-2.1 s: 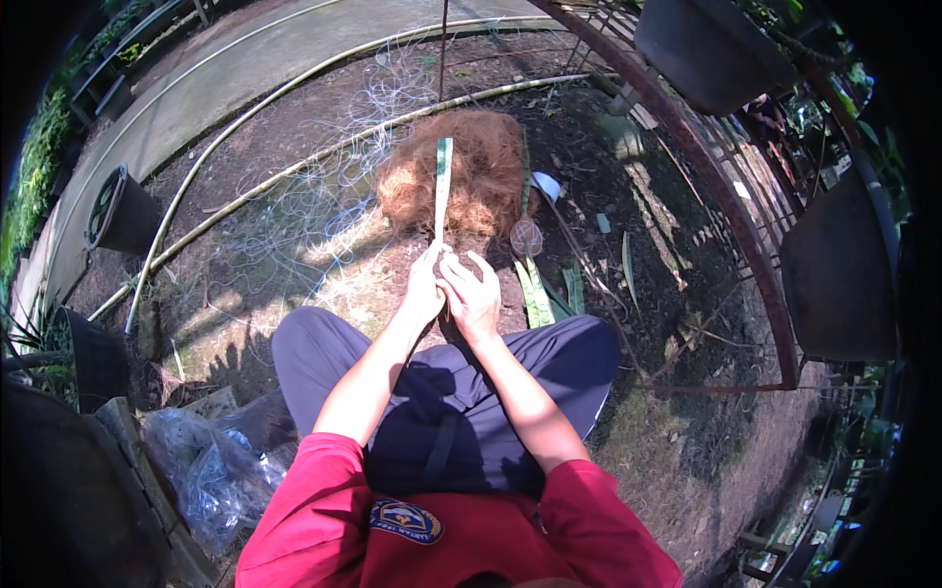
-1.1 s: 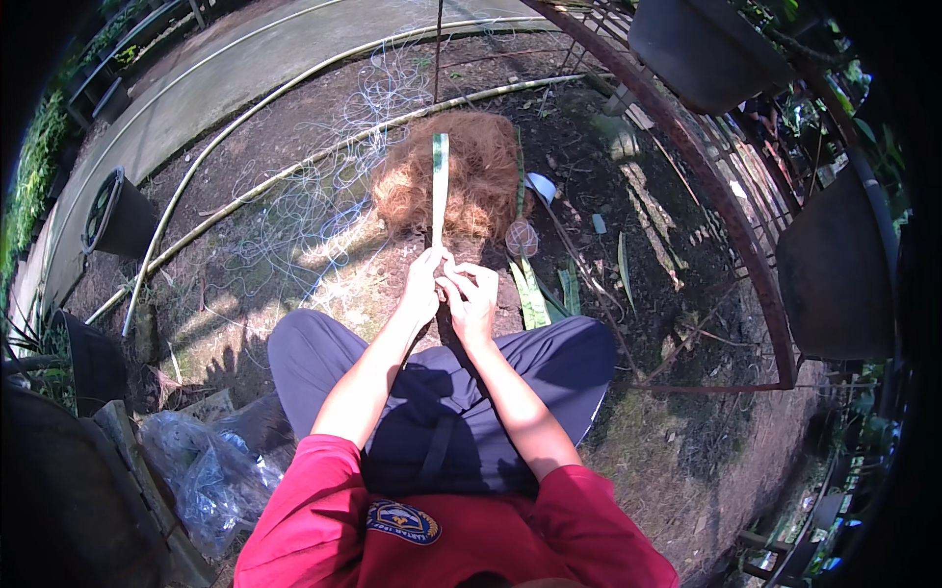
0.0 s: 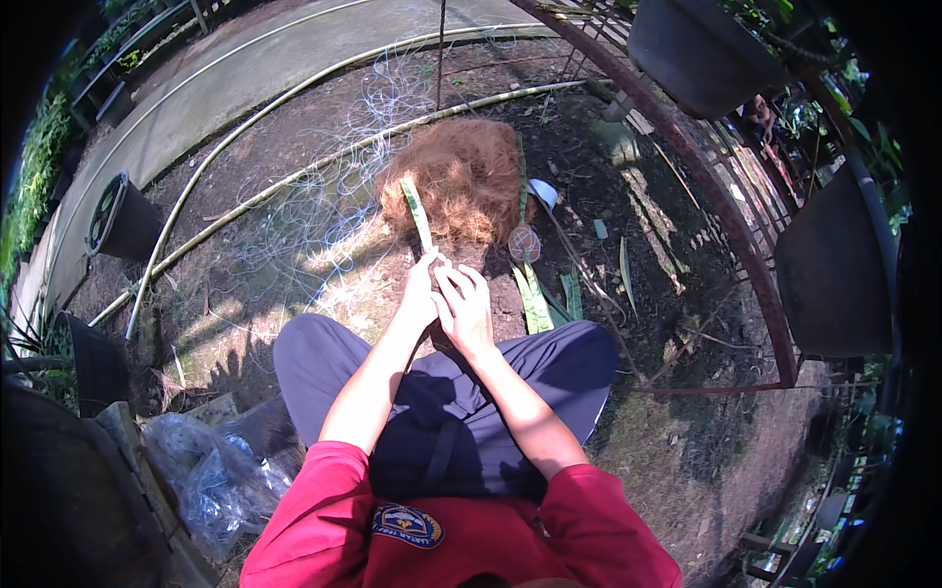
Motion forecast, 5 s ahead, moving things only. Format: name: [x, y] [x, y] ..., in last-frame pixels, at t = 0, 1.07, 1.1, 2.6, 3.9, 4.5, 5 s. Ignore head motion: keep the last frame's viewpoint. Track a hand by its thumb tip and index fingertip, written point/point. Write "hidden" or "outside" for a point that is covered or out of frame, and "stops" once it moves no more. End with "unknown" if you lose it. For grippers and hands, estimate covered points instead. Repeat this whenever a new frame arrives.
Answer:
snake plant leaf with soil ball: [425, 237] [422, 242] [419, 240] [401, 235] [414, 238] [410, 234] [421, 230]
right hand: [436, 296]/[438, 273] [434, 304]/[435, 283] [433, 304]/[434, 283] [489, 280]/[493, 269] [458, 309]/[453, 298] [472, 296]/[472, 277] [458, 298]/[462, 297]

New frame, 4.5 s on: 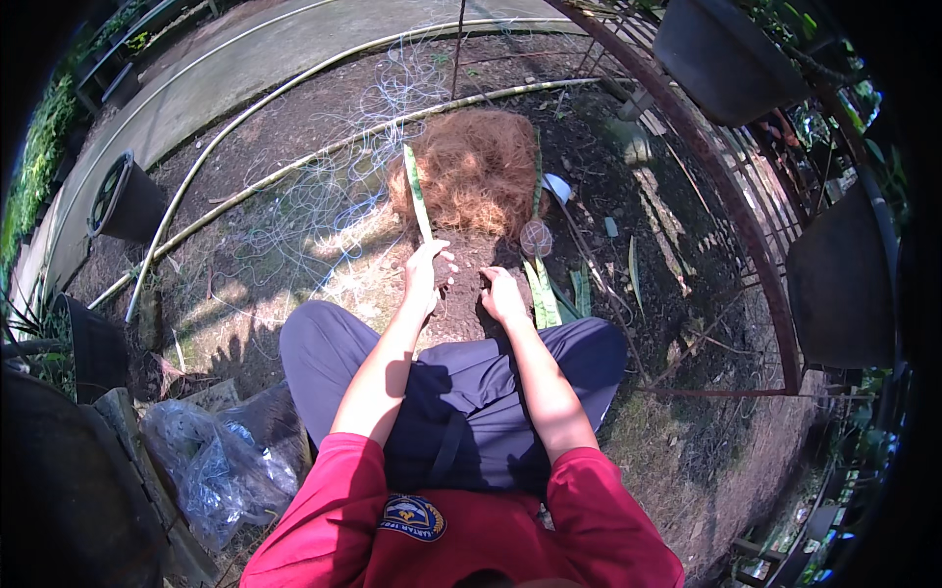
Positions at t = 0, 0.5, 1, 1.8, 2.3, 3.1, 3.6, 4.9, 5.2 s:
snake plant leaf with soil ball: [424, 223] [435, 219] [454, 235] [441, 228] [441, 233] [427, 227] [432, 222] [440, 232] [431, 231]
left hand: [436, 244]/[444, 242] [431, 234]/[449, 252] [454, 251]/[467, 265] [449, 251]/[461, 255] [455, 253]/[464, 259] [450, 246]/[449, 253] [443, 236]/[451, 253] [452, 249]/[456, 248] [445, 244]/[447, 250]
right hand: [482, 288]/[482, 269] [468, 289]/[471, 289] [477, 272]/[475, 259] [459, 281]/[457, 260] [460, 281]/[458, 264] [444, 298]/[446, 266] [446, 297]/[448, 261] [449, 289]/[463, 260] [449, 292]/[448, 268]

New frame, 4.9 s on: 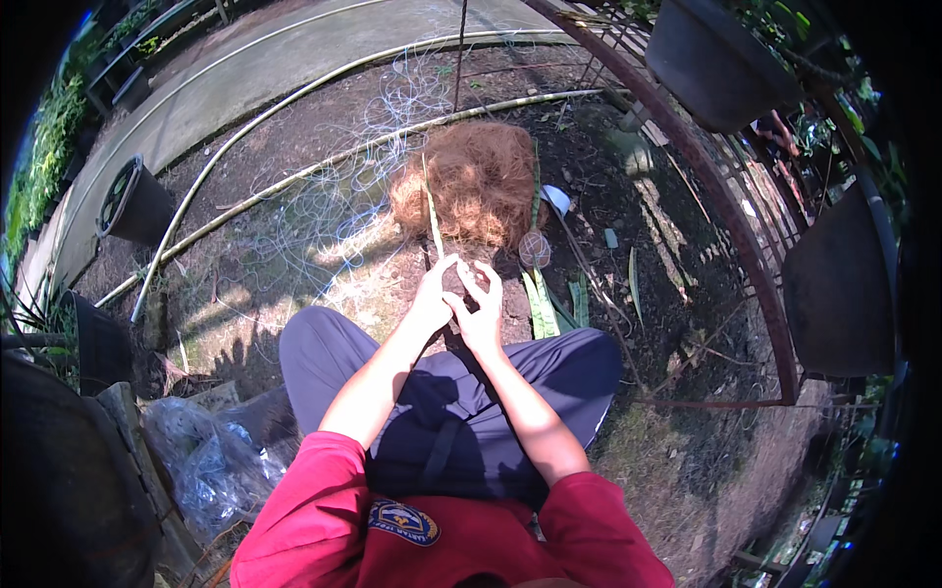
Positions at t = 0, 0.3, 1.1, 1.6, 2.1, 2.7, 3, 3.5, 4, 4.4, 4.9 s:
snake plant leaf with soil ball: [439, 243] [430, 241] [444, 238] [441, 247] [449, 232] [432, 220] [407, 222] [426, 230] [451, 245] [446, 246] [440, 240]
left hand: [451, 259]/[454, 258] [443, 254]/[446, 260] [452, 252]/[452, 259] [457, 264]/[453, 269] [459, 255]/[465, 260] [440, 239]/[445, 252] [419, 238]/[429, 251] [408, 238]/[445, 247] [453, 261]/[465, 269] [449, 263]/[460, 262] [454, 261]/[461, 256]
right hand: [446, 298]/[460, 270] [446, 301]/[445, 277] [453, 304]/[450, 284] [451, 308]/[449, 293] [501, 281]/[503, 271] [469, 294]/[469, 265] [452, 300]/[449, 284] [463, 304]/[464, 302] [500, 262]/[490, 253] [441, 294]/[460, 261] [457, 285]/[475, 249]

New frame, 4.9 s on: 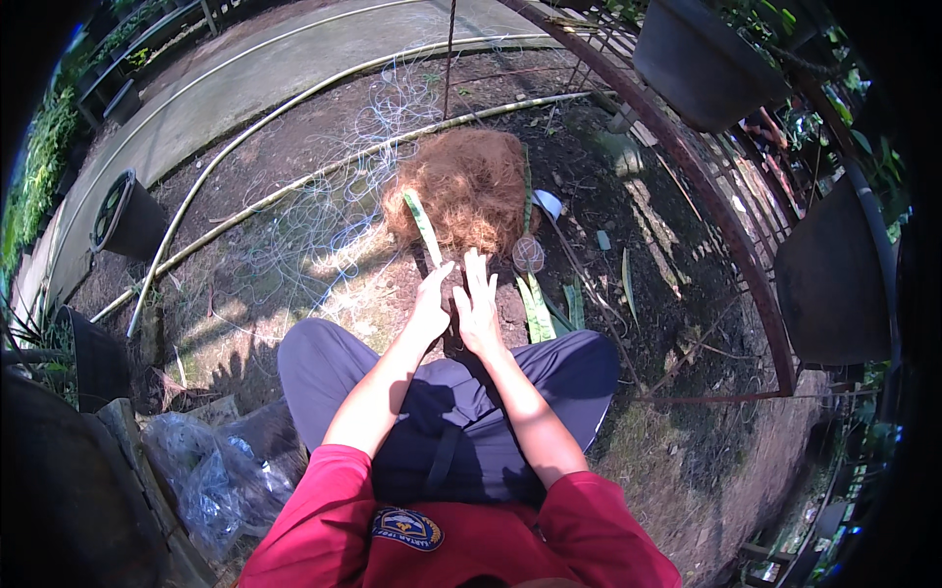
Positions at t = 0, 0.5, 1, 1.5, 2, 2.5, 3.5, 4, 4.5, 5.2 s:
snake plant leaf with soil ball: [433, 248] [430, 251] [410, 254] [409, 248] [413, 249] [410, 246] [430, 252] [430, 253] [427, 254] [434, 254]
left hand: [448, 269]/[454, 264] [450, 275]/[452, 271] [438, 263]/[435, 267] [440, 259]/[437, 263] [440, 262]/[437, 266] [435, 263]/[431, 265] [447, 269]/[449, 273] stops
right hand: [452, 293]/[468, 256] [457, 290]/[459, 274] [433, 310]/[437, 279] [430, 313]/[446, 277] [445, 304]/[459, 274] [435, 310]/[446, 284] [451, 297]/[457, 286] [482, 281]/[485, 270] [451, 299]/[451, 287] [452, 301]/[451, 282]

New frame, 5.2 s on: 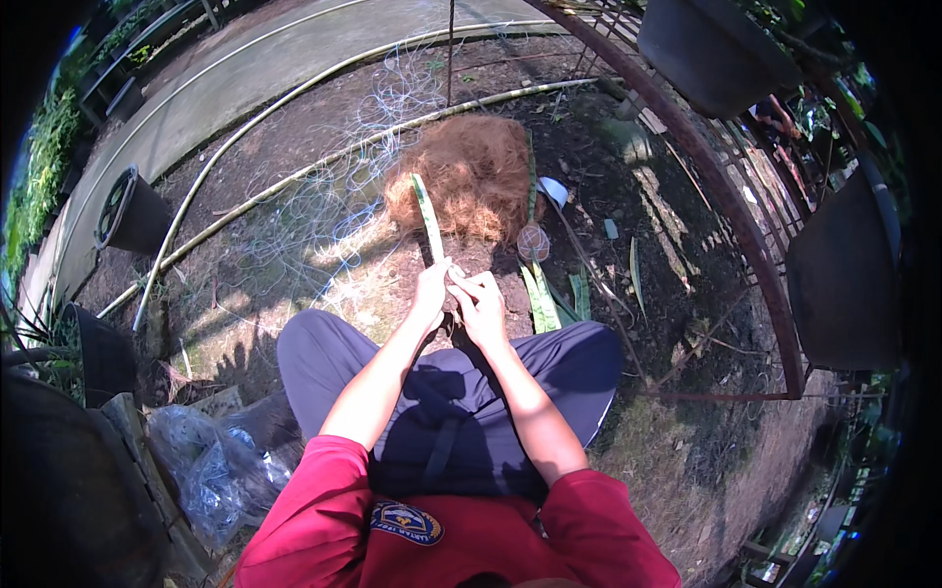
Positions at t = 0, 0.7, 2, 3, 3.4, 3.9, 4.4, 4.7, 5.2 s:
left hand: [443, 259]/[455, 267] [455, 254]/[457, 265] [423, 251]/[446, 257] [449, 267]/[463, 273] [431, 254]/[444, 256] [439, 262]/[447, 263] [444, 265]/[453, 267] [444, 252]/[455, 256] [450, 255]/[456, 256]
right hand: [453, 291]/[452, 271] [464, 279]/[465, 269] [461, 312]/[464, 306] [477, 276]/[474, 264] [446, 296]/[456, 261] [445, 304]/[441, 277] [447, 308]/[444, 278] [457, 294]/[455, 266] [448, 300]/[449, 266]

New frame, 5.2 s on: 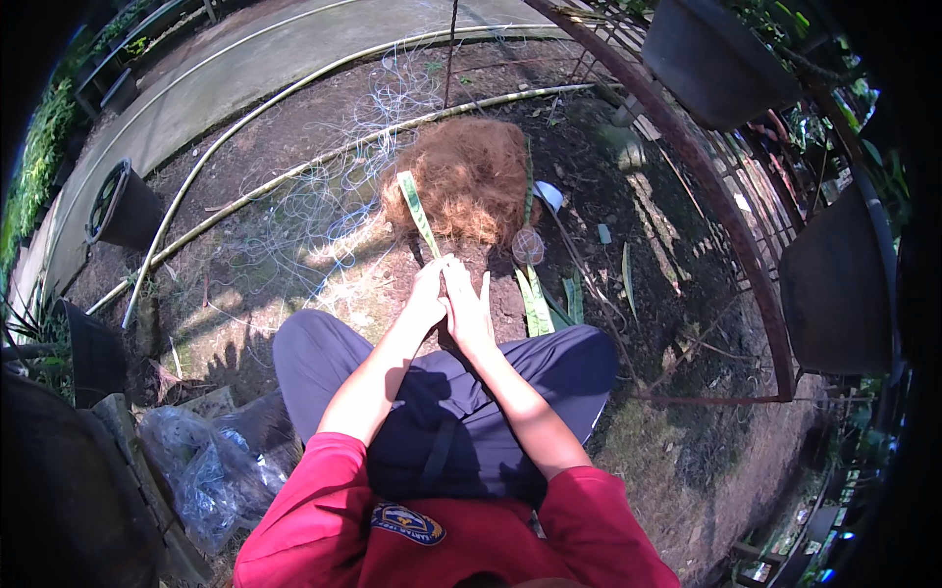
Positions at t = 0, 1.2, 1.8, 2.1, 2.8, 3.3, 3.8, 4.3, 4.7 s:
snake plant leaf with soil ball: [431, 243] [423, 251] [415, 252] [417, 256] [399, 251] [394, 260] [425, 243] [432, 246] [424, 249]
left hand: [446, 257]/[452, 258] [431, 244]/[449, 256] [441, 256]/[441, 264] [441, 265]/[440, 273] [426, 268]/[424, 277] [422, 262]/[427, 274] [440, 250]/[454, 266] [451, 265]/[461, 265] [448, 266]/[455, 266]
right hand: [444, 302]/[446, 268] [456, 292]/[463, 264] [441, 305]/[436, 277] [446, 312]/[432, 286] [446, 267]/[445, 249] [446, 262]/[456, 246] [477, 268]/[477, 256] [462, 281]/[464, 267] [447, 292]/[457, 273]

